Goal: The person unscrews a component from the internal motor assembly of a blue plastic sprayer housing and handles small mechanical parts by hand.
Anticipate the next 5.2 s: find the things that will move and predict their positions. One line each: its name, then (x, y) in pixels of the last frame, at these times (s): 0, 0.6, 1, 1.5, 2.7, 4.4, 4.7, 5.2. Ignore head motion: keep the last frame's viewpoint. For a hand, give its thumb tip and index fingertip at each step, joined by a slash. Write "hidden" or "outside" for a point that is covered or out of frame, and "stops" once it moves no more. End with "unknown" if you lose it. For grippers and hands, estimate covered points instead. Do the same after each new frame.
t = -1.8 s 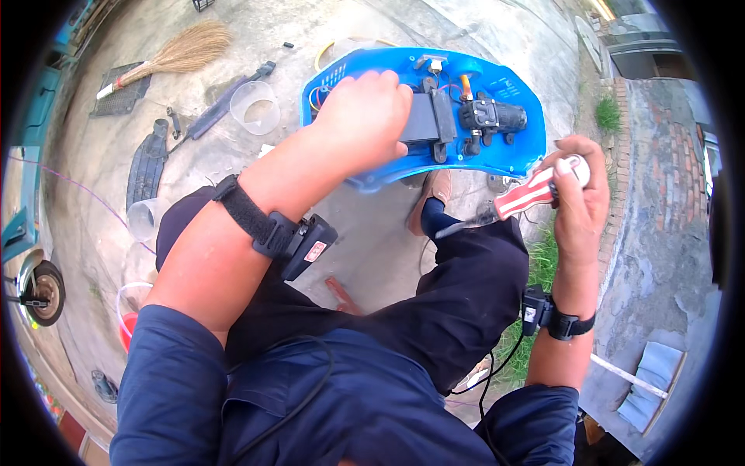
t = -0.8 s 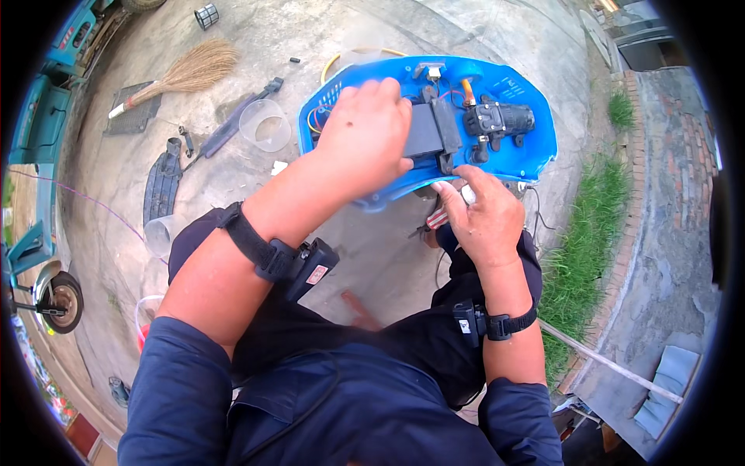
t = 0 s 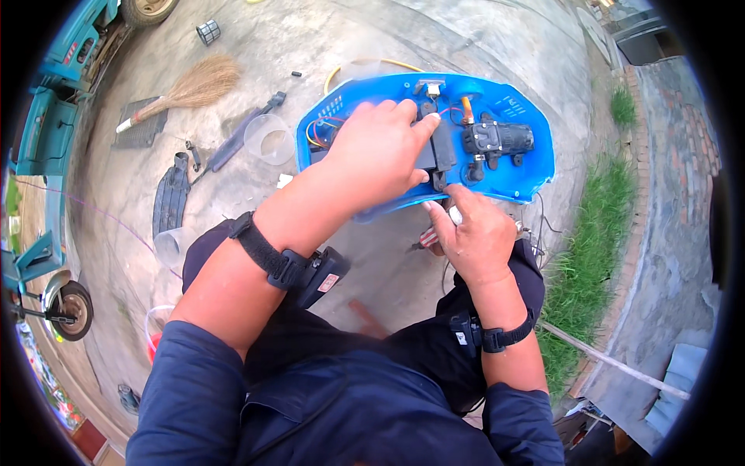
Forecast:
blue plastic sprayer housing: (428, 142) (426, 146) (385, 153) (360, 158) (360, 158) (416, 159) (407, 163) (415, 167)
stars-and-stripes handled screwdriver: (431, 236) (434, 236) (446, 236) (475, 253) (224, 96) (177, 174) (159, 187) (166, 186)
left hand: (417, 175)/(431, 120) (401, 119)/(401, 58) (200, 47)/(188, 23) (189, 178)/(187, 152) (230, 103)/(230, 55) (185, 181)/(176, 171) (168, 187)/(156, 183) (171, 185)/(161, 184)
right hand: (430, 206)/(449, 194) (433, 207)/(452, 188) (453, 206)/(467, 191) (487, 210)/(495, 185) (285, 64)/(314, 21) (471, 123)/(472, 114) (476, 121)/(478, 111) (496, 128)/(496, 116)

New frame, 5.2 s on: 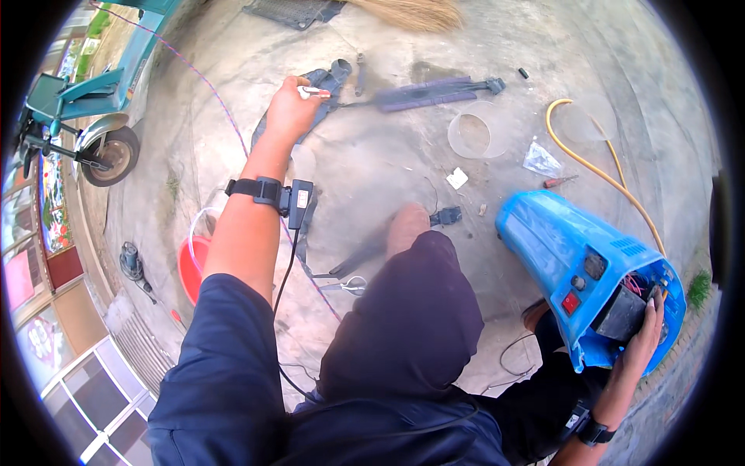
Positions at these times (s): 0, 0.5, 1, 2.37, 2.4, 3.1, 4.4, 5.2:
stars-and-stripes handled screwdriver: (313, 92) (333, 87) (331, 89) (352, 116) (351, 115) (356, 119) (383, 118) (385, 97)
black plastic battery bracket: (360, 73) (360, 73) (360, 73) (368, 76) (367, 75) (368, 76) (368, 87) (374, 81)
left hand: (323, 97)/(306, 85) (337, 90)/(324, 80) (331, 92)/(318, 83) (336, 121)/(343, 119) (335, 123)/(342, 120) (339, 127)/(347, 125) (381, 136)/(384, 133) (368, 107)/(370, 95)

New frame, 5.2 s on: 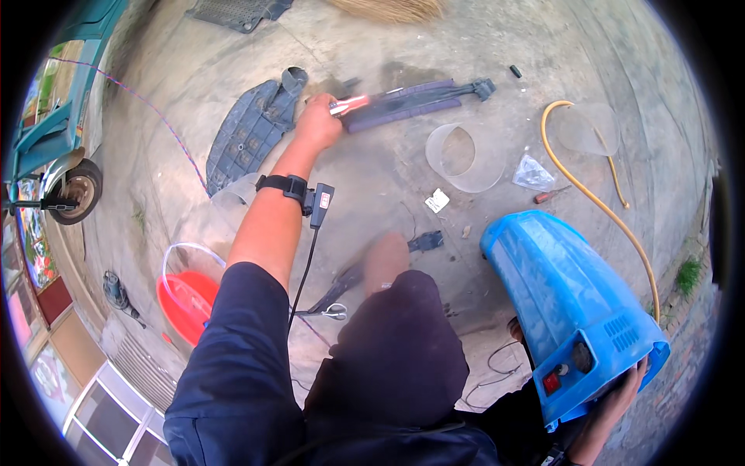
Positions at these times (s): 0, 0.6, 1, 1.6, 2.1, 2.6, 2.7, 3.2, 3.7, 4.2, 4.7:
blue plastic sprayer housing: (570, 312) (572, 315) (579, 308) (606, 317) (612, 317) stops
stars-and-stripes handled screwdriver: (352, 105) (340, 94) (339, 51) hidden outside (615, 446) (629, 438) (635, 412) (632, 421) (667, 386) hidden
black plastic battery bracket: (335, 91) (340, 85) (378, 82) hidden outside (570, 459) (570, 459) (573, 451) (575, 453) (609, 412) (602, 356)
left hand: (332, 118)/(333, 104) (327, 113)/(322, 96) (354, 111)/(337, 81) unknown
right hand: (638, 364)/(642, 346) (637, 361)/(641, 342) (630, 339)/(636, 318) (624, 391)/(644, 360) outside/(552, 460) (539, 445)/(549, 436) (541, 445)/(550, 435) (535, 447)/(545, 433) (549, 450)/(562, 431) (598, 421)/(615, 393) (600, 366)/(624, 326)

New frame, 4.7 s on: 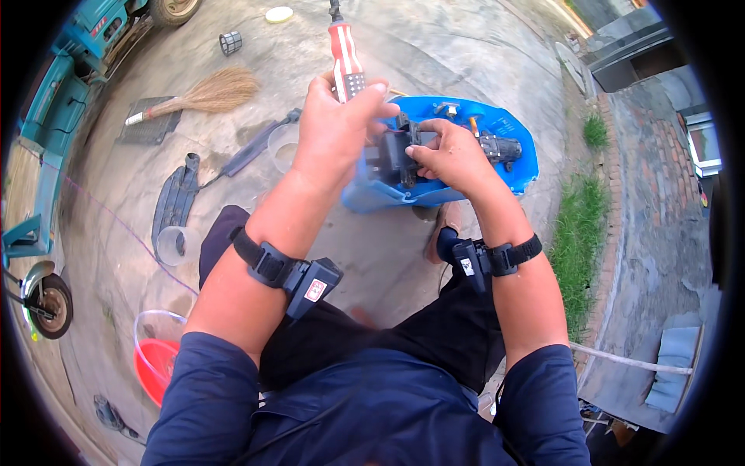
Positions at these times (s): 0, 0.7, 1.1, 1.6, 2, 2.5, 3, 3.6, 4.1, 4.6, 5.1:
stars-and-stripes handled screwdriver: (345, 54) (332, 55) (328, 53) (329, 58) (331, 62) (334, 63) (332, 64) (329, 63) stops
black plastic battery bracket: (407, 149) (397, 155) (396, 155) (394, 157) (394, 158) (397, 158) (433, 139) (402, 157) (410, 155) stops
left hand: (382, 86)/(362, 80) (371, 79)/(353, 75) (368, 81)/(351, 76) (365, 87)/(351, 81) (365, 91)/(353, 84) (368, 94)/(356, 84) (368, 92)/(357, 85) stops
right hand: (410, 153)/(420, 131) (405, 157)/(410, 127) (412, 181)/(411, 127) (414, 181)/(405, 128) (411, 181)/(402, 129) (414, 182)/(403, 129) (441, 166)/(426, 119) (426, 142)/(409, 141) (426, 143)/(400, 134) (407, 152)/(415, 129) (410, 149)/(415, 127)

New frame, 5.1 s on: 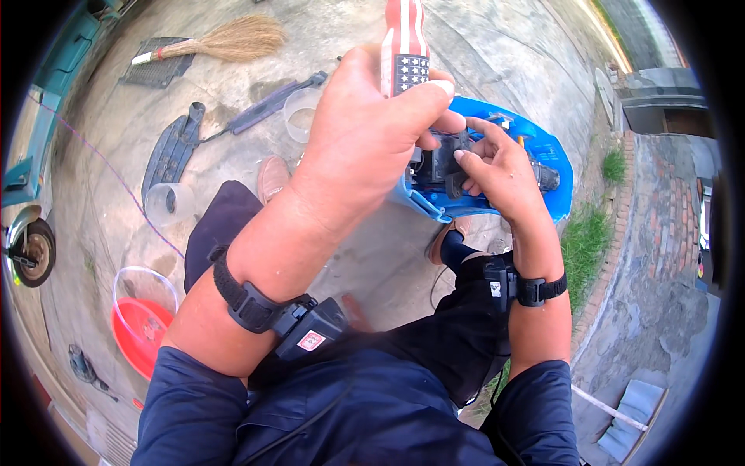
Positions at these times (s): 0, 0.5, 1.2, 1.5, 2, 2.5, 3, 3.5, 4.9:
stars-and-stripes handled screwdriver: (404, 33) (400, 33) (401, 35) (400, 35) (401, 36) (401, 38) (396, 37) (404, 71) (419, 78)
black plastic battery bracket: (454, 163) (449, 161) (449, 162) (450, 166) (450, 161) (446, 162) (443, 161) stops
left hand: (454, 87)/(432, 67) (451, 83)/(430, 66) (448, 83)/(430, 61) (448, 81)/(433, 63) (451, 87)/(433, 68) (455, 86)/(436, 68) (445, 84)/(430, 65) (418, 108)/(394, 89) (415, 123)/(396, 92)
right hand: (457, 156)/(464, 129) (450, 154)/(460, 128) (448, 153)/(458, 129) (447, 164)/(457, 135) (450, 195)/(458, 131) (452, 194)/(453, 130) (453, 191)/(453, 130) (451, 187)/(455, 127) (444, 197)/(449, 120)

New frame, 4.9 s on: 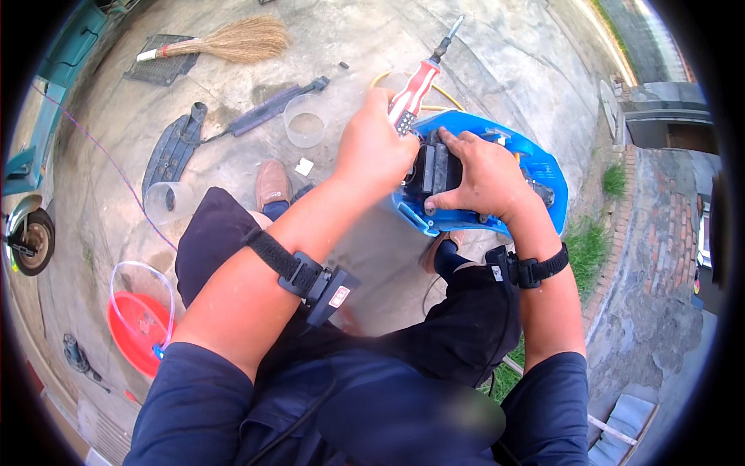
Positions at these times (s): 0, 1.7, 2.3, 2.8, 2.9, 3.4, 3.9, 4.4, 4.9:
stars-and-stripes handled screwdriver: (416, 91) (409, 90) (397, 89) (394, 90) (394, 90) (390, 88) (379, 81) (378, 79) (267, 10)
left hand: (409, 136)/(392, 104) (402, 134)/(385, 102) (399, 133)/(387, 105) (403, 132)/(388, 105) (402, 132)/(387, 105) (396, 131)/(384, 103) (387, 127)/(374, 102) (385, 127)/(373, 101) (319, 21)/(295, 9)
right hand: (435, 210)/(445, 133) (441, 218)/(442, 135) (437, 215)/(437, 138) (437, 210)/(440, 143) (435, 211)/(438, 143) (434, 205)/(437, 145) (444, 203)/(450, 157) (432, 210)/(436, 160) (444, 198)/(452, 154)

